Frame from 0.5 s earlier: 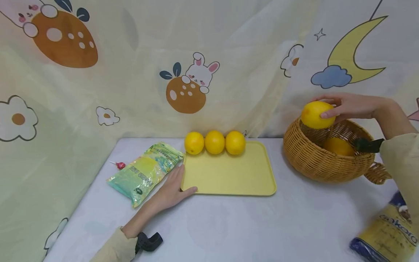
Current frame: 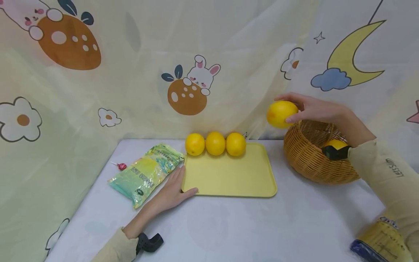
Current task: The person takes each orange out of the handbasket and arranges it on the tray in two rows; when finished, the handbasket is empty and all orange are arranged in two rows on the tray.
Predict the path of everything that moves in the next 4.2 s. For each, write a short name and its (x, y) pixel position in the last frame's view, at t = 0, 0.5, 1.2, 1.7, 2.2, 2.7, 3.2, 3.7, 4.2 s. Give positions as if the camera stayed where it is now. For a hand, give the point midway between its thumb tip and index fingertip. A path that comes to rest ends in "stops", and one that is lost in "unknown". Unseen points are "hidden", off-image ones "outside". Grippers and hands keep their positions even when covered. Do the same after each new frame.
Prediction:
orange: (282, 114) (257, 112) (248, 117) (244, 119) (246, 122) (254, 129) (256, 144) stops
right hand: (282, 110) (259, 110) (252, 112) (247, 113) (248, 115) (254, 121) (254, 137) (258, 131) (271, 151)

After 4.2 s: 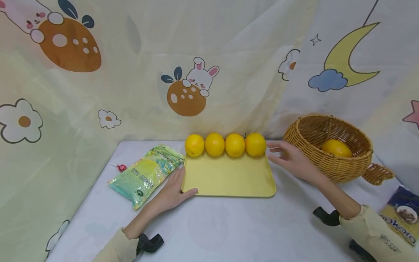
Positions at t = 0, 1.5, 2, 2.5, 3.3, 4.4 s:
orange: (336, 149) (336, 149) (336, 149) (336, 149) (323, 147) (322, 119)
right hand: (270, 151) (326, 128) (327, 136) (323, 144) (319, 148) (324, 110)

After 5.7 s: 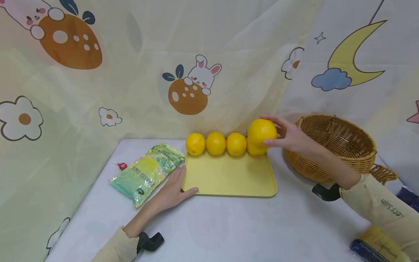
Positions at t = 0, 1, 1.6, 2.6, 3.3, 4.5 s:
orange: (262, 133) (198, 160) (195, 164) stops
right hand: (262, 129) (198, 158) (194, 160) (253, 159) (270, 145) (312, 124)

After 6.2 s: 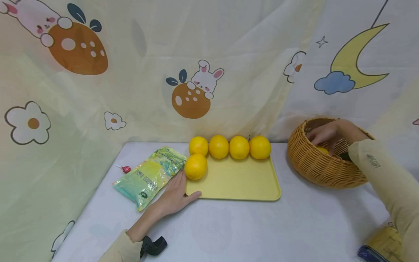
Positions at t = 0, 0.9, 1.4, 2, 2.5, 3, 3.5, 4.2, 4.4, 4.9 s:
orange: (322, 151) (311, 136) (279, 143) (271, 146) (260, 154) (237, 159) (225, 162) (218, 168) stops
right hand: (307, 147) (315, 129) (281, 140) (268, 142) (253, 147) (233, 158) (224, 162) (218, 169) (219, 168) (228, 164)

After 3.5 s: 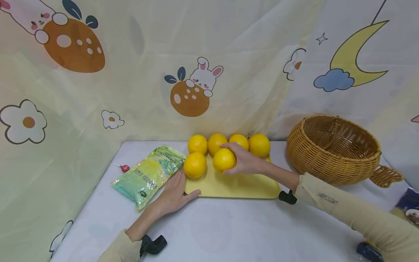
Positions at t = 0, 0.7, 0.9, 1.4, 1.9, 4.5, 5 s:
orange: (225, 161) (218, 166) stops
right hand: (223, 161) (218, 167) (218, 166) (228, 163) (278, 169) unknown

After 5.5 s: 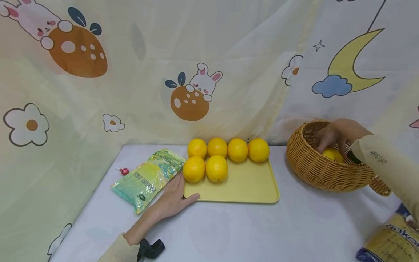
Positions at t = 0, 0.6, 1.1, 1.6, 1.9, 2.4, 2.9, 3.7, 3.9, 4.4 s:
orange: (333, 156) (328, 136) (329, 120) (309, 125) (296, 128) (271, 138) (254, 151) (252, 153) (248, 153) hidden
right hand: (317, 151) (322, 131) (337, 112) (317, 118) (303, 122) (276, 134) (256, 147) (252, 148) (248, 148) unknown

